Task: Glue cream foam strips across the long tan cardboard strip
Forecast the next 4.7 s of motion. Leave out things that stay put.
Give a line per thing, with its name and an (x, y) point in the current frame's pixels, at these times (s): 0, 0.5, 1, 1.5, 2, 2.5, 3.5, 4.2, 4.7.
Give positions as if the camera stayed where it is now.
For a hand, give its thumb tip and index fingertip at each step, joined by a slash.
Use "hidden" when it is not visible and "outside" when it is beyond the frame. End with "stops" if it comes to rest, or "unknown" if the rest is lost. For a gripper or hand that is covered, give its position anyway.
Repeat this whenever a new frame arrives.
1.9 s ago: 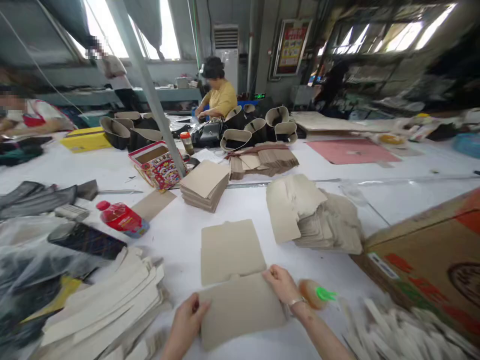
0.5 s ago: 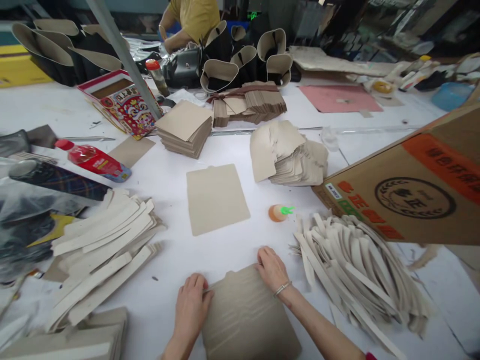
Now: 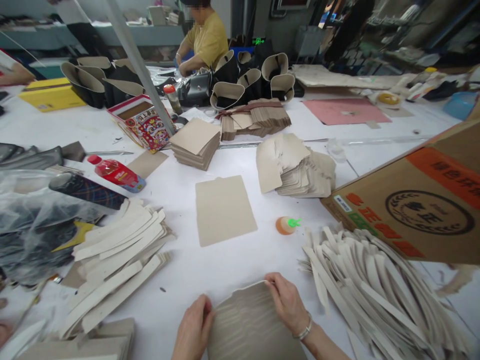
tan cardboard panel: (249, 320) (232, 255) (230, 247) (230, 242) (232, 245) (232, 245) hidden hidden hidden
tan cardboard panel: hidden hidden hidden hidden (255, 343) (247, 310) (236, 273) stops
tan cardboard panel: hidden hidden hidden hidden hidden hidden hidden (259, 357) (253, 328)
left hand: (212, 312)/(212, 314) (203, 248)/(200, 261) (202, 244)/(200, 255) (205, 256)/(198, 256) (214, 316)/(215, 317) (210, 304)/(210, 306) (206, 269)/(201, 275) (216, 336)/(218, 334) (216, 310)/(214, 321)
right hand: (269, 284)/(266, 287) (254, 234)/(258, 239) (254, 227)/(258, 234) (259, 236)/(263, 237) (273, 293)/(269, 290) (263, 283)/(269, 289) (262, 249)/(266, 253) (275, 311)/(270, 306) (269, 286)/(269, 289)

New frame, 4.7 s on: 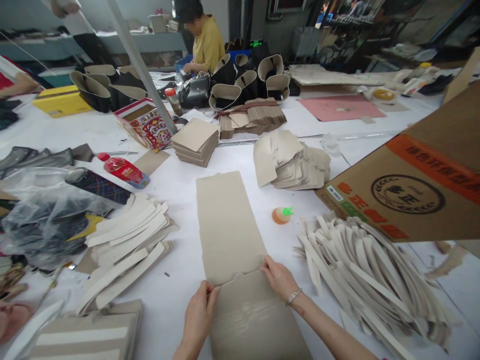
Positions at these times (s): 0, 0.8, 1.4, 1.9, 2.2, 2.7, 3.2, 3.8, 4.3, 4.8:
stack of tan cardboard panels: (259, 338) (259, 338) (259, 338) (259, 338) (259, 338) (259, 338) (259, 338) (259, 338) (263, 358) outside
tan cardboard panel: (249, 303) (243, 280) (242, 282) (241, 280) (241, 280) (242, 278) (241, 275) (242, 281) stops
left hand: (215, 288)/(214, 298) (211, 284)/(205, 282) (210, 283)/(206, 280) (212, 280)/(206, 279) (213, 287)/(204, 282) (210, 290)/(208, 285) (209, 281)/(209, 286) (222, 329)/(223, 320) (233, 356)/(235, 356) outside
right hand: (264, 268)/(265, 271) (272, 263)/(271, 262) (271, 262)/(269, 262) (271, 261)/(270, 261) (271, 263)/(271, 261) (270, 264)/(266, 259) (268, 260)/(266, 259) (269, 311)/(270, 300) (277, 353)/(279, 329) outside

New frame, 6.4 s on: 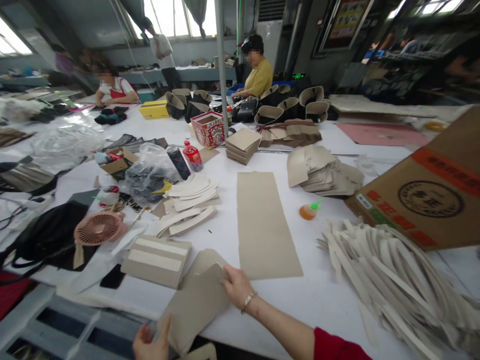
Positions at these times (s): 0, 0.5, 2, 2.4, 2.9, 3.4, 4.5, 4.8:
tan cardboard panel: (197, 305) (277, 316) (280, 285) (280, 286) (278, 282) (278, 282) hidden hidden
tan cardboard panel: hidden hidden hidden hidden (200, 292) (195, 287) (286, 329) (286, 329)
right hand: (225, 283)/(223, 282) (300, 301)/(296, 302) (306, 280)/(309, 288) (304, 279)/(310, 288) (281, 279)/(282, 280) (217, 273)/(213, 268) (323, 329)/(326, 340) (323, 329)/(330, 341)

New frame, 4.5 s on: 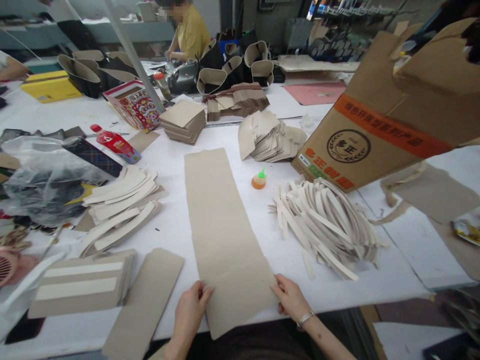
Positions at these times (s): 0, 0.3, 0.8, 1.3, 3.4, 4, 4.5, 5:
stack of tan cardboard panels: (146, 303) (146, 303) (146, 303) (146, 303) hidden hidden outside outside
tan cardboard panel: (240, 298) (240, 298) (240, 297) (243, 298) (260, 279) hidden hidden hidden
right hand: (271, 285)/(275, 292) (272, 284)/(277, 292) (272, 283)/(278, 292) (272, 283)/(277, 291) outside unknown

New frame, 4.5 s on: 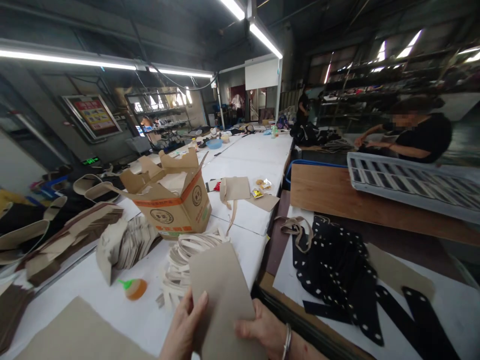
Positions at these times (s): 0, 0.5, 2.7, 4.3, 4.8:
stack of tan cardboard panels: (223, 300) (244, 228) (235, 187) (234, 193) (234, 193)
left hand: (207, 291)/(202, 274) (241, 232)/(225, 228) unknown
right hand: (237, 334)/(221, 315) (251, 230)/(246, 231) (234, 193)/(233, 191) unknown

